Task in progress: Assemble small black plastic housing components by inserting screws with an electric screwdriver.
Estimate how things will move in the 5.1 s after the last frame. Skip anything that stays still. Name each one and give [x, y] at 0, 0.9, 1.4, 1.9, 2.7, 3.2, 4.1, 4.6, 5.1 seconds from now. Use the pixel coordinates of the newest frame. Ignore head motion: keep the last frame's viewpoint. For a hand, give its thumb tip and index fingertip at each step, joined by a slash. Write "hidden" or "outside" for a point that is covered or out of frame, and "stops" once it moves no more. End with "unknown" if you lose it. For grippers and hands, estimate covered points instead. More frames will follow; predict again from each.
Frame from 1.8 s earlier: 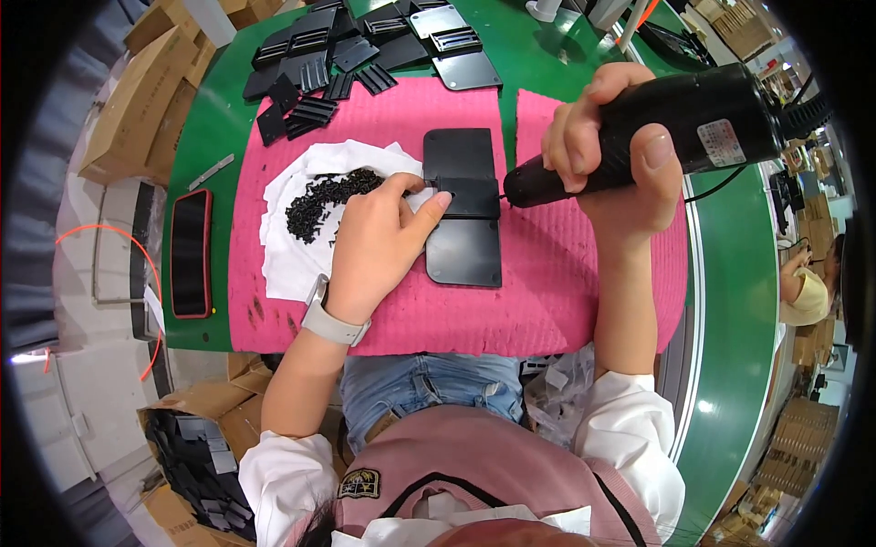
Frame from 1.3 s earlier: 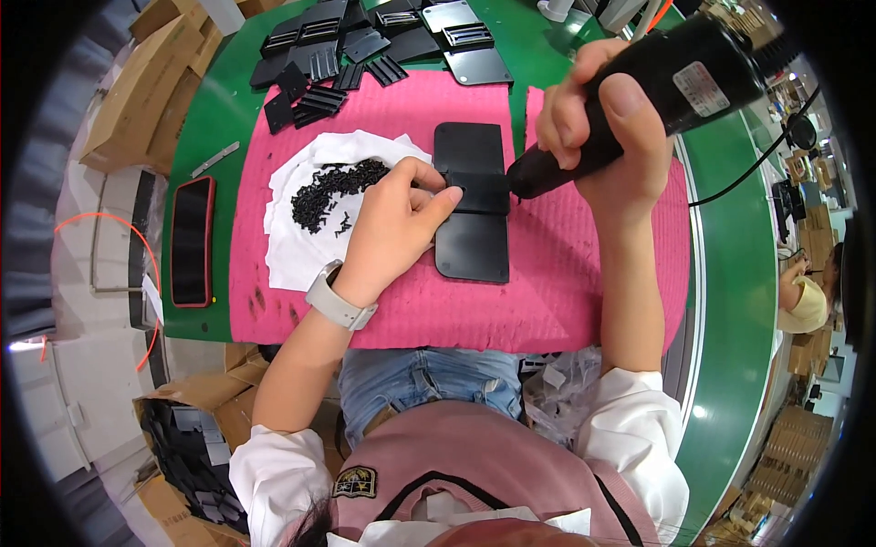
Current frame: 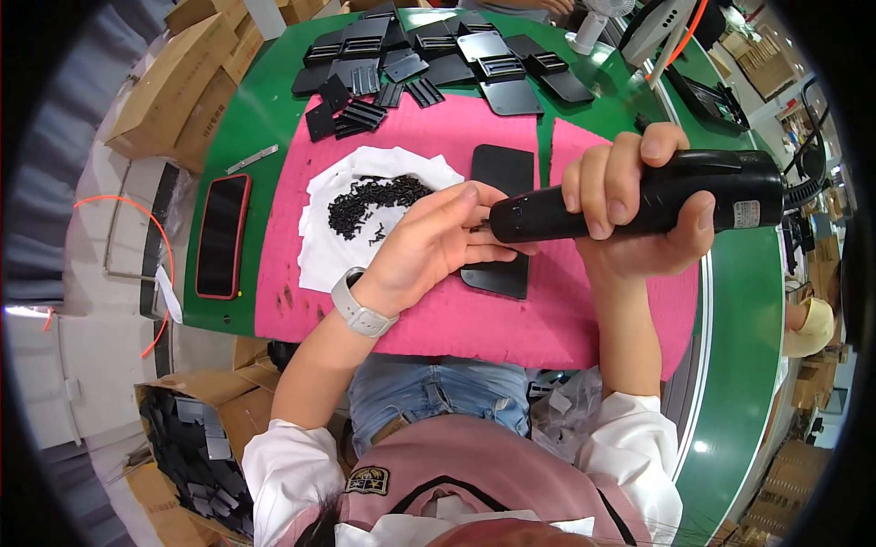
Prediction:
black electric screwdriver: [637, 196] [652, 201] [640, 147] [585, 105] [666, 146] [669, 180] [669, 218] stops
black hinged plastic housing: [498, 219] [498, 219] [498, 219] [498, 219] [501, 228] [513, 302] [274, 489] [216, 439] hidden
left hand: [465, 183]/[511, 197] [494, 235]/[488, 230] [462, 179]/[454, 179] [481, 214]/[471, 202] [494, 226]/[480, 194] [492, 286]/[507, 251] [247, 484]/[256, 484] [229, 450]/[224, 449] [283, 235]/[280, 219]
right hand: [725, 208]/[656, 141] [753, 205]/[704, 151] [667, 130]/[602, 98] [517, 110]/[521, 118] [670, 114]/[647, 82] [542, 283]/[515, 234] outside outside outside

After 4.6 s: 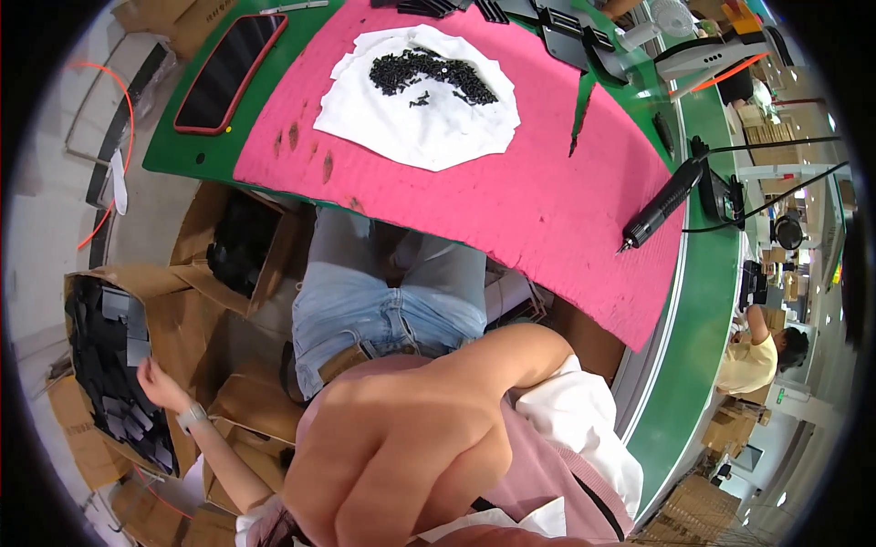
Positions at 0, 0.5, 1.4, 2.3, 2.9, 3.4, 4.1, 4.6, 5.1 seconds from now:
black electric screwdriver: [664, 202] [664, 202] [664, 202] [664, 202] [664, 202] [664, 202] [655, 175] [698, 45] [715, 74]
black hinged plastic housing: hidden hidden outside [433, 21] [465, 65] [525, 144] stops
small black cover plate: hidden hidden hidden [507, 2] [470, 63] [537, 138] stops
left hand: [149, 360]/[145, 358] [343, 45]/[350, 28] [429, 5]/outside outside/[434, 7] [465, 37]/[464, 44] [439, 78]/[434, 66] [434, 64]/[425, 58] [481, 63]/[474, 72] [507, 94]/[511, 96]
right hand: [387, 538]/outside outside [432, 44]/outside [501, 4]/outside [481, 97]/[495, 76] [595, 155]/[607, 143] [660, 149]/[657, 160] [741, 41]/outside [757, 87]/[709, 22]

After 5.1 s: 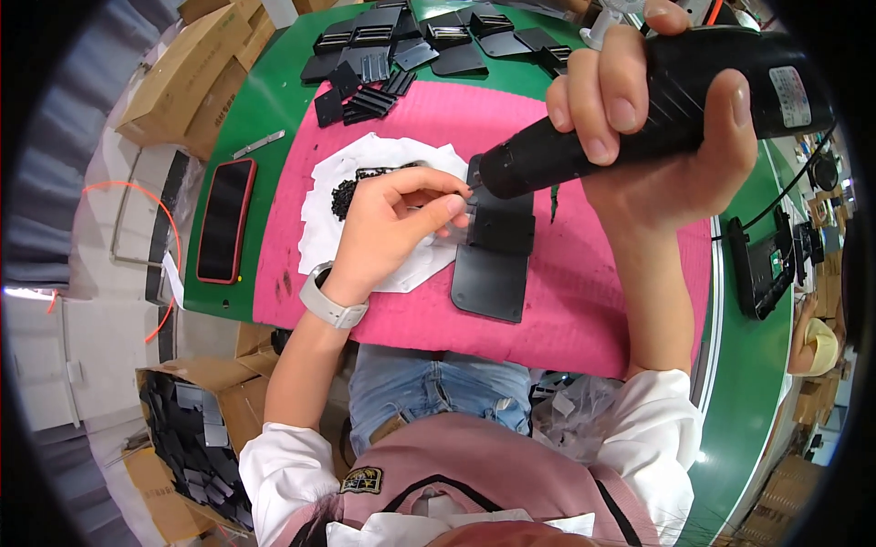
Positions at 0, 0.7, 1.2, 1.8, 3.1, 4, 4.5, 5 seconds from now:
black electric screwdriver: [650, 112] [560, 126] [557, 130] [601, 137] [426, 127] [609, 152] [657, 154] [647, 149]
left hand: [456, 197]/[466, 193] [465, 229]/[462, 216] [455, 213]/[458, 207] [455, 211]/[460, 213] [475, 235]/[464, 237] [473, 244]/[475, 226] [492, 274]/[488, 212] [481, 250]/[484, 207]
right hand: [732, 84]/[627, 3] [610, 89]/[541, 32] [614, 67]/[547, 33] [706, 99]/[596, 25] [508, 155]/[489, 116] [724, 128]/[604, 72] [727, 128]/[620, 87] [680, 160]/[599, 112]

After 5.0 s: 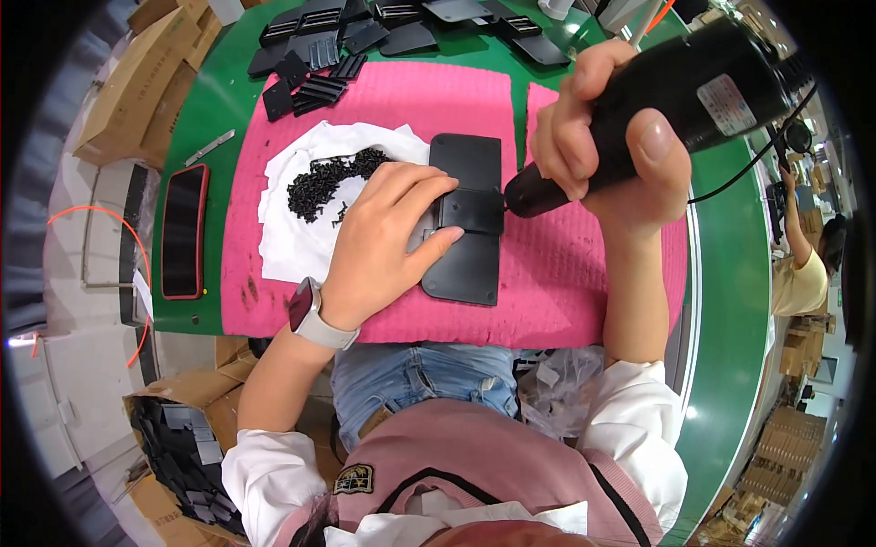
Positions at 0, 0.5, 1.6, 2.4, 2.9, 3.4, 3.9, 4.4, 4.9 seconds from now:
black electric screwdriver: [646, 120] [627, 121] [619, 124] [645, 144] stops
black hinged plastic housing: [463, 219] [463, 219] [190, 428] hidden hidden hidden hidden hidden hidden
black hinged plastic housing: hidden [456, 30] [456, 30] [470, 6] [286, 139] [292, 144] [354, 186] [372, 186] [505, 201]
small black cover plate: hidden hidden hidden hidden hidden [375, 45] [362, 171] [388, 181] [513, 194]
left hand: [450, 232]/[450, 186] [450, 234]/[452, 189] [192, 437]/[180, 434] [187, 384]/[183, 376] [274, 119]/[284, 88] [268, 131]/[288, 101] [344, 163]/[358, 137] [344, 175]/[351, 152] [325, 180]/[320, 170]
right hand: [671, 130]/[575, 79] [633, 142]/[566, 104] [604, 112]/[637, 81] [462, 29]/outside [353, 66]/[363, 24] [385, 49]/[378, 41] [399, 187]/[383, 165] [397, 220]/[381, 194] [645, 144]/[653, 127]

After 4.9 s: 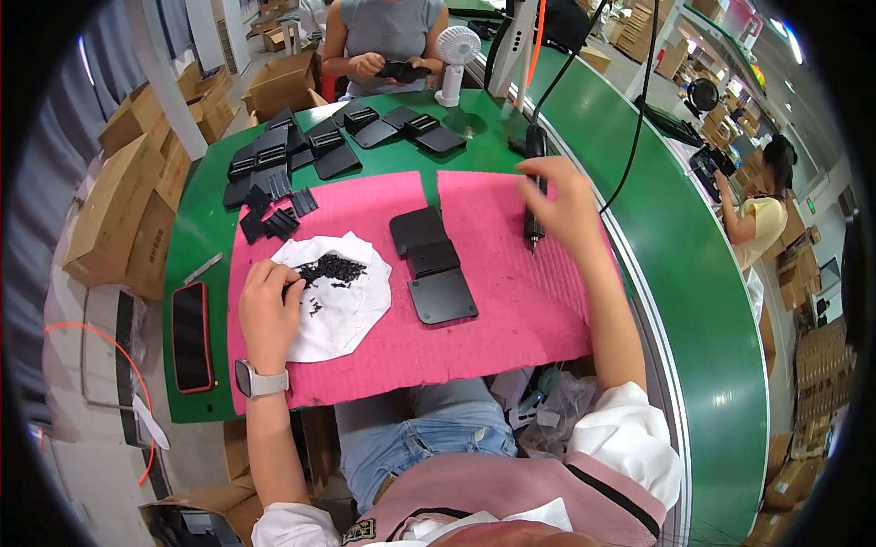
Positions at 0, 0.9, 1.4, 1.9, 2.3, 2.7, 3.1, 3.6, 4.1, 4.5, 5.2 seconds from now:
black electric screwdriver: [534, 185] [505, 147] [509, 184] [499, 192] [500, 195] [505, 190] [503, 186] [480, 166] [448, 156] [461, 158] [502, 189]
left hand: [298, 285]/[293, 277] [400, 236]/[409, 242] [408, 259]/[410, 254] [416, 271]/[412, 265] [413, 272]/[412, 265] [419, 276]/[419, 275] [415, 271]/[416, 272] [414, 257]/[408, 276] [415, 261]/[408, 279] [416, 261]/[407, 281] [402, 247]/[399, 264]
right hand: [524, 183]/[527, 167] [511, 115]/[466, 84] [591, 137]/[535, 112] [561, 144]/[510, 125] [574, 146]/[521, 129] [567, 127]/[522, 120] [553, 122]/[511, 117] [471, 149]/[439, 135] [403, 168]/[401, 158] [408, 180]/[407, 168] [568, 136]/[521, 124]

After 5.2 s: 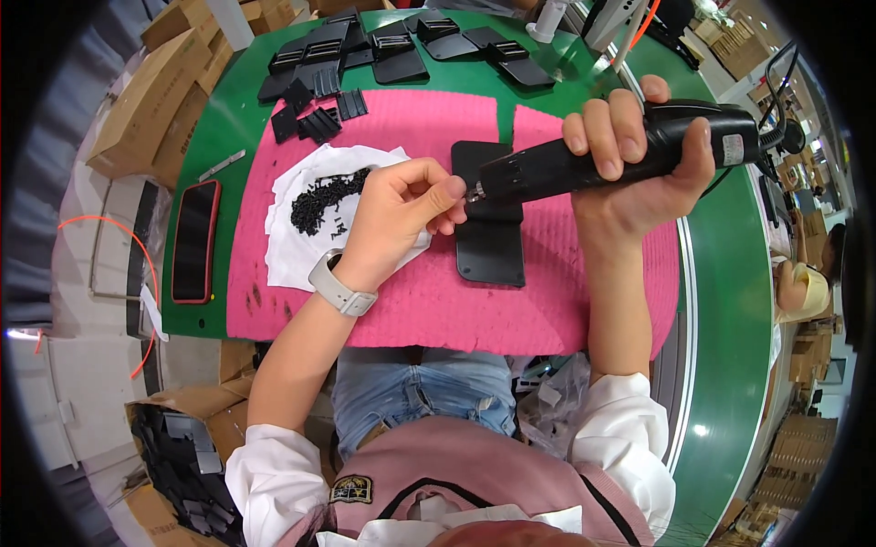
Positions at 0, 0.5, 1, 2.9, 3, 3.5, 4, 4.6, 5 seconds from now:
black electric screwdriver: [616, 153] [616, 152] [641, 121] [657, 133] [627, 125] [603, 127] [605, 143] stops
black hinged plastic housing: [487, 215] [487, 215] [487, 215] [490, 216] [453, 214] outside hidden hidden hidden
black hinged plastic housing: hidden hidden [455, 50] [455, 50] [455, 50] [455, 50] [455, 45] [291, 111] [281, 139]
small black cover plate: [494, 208] [494, 208] [494, 208] [501, 212] [458, 211] hidden hidden hidden hidden
left hand: [462, 182]/[453, 201] [469, 197]/[457, 214] [488, 231]/[483, 179] [489, 233]/[502, 198] [458, 238]/[470, 201] outside [236, 494]/[235, 494] [310, 104]/[326, 93] [283, 125]/[280, 113]
right hand: [706, 124]/[660, 85] [704, 116]/[660, 83] [645, 88]/[597, 68] [674, 94]/[645, 69] [617, 81]/[605, 73] [587, 104]/[607, 100] [461, 69]/[481, 31] [375, 132]/[350, 86] [349, 89]/[367, 65]

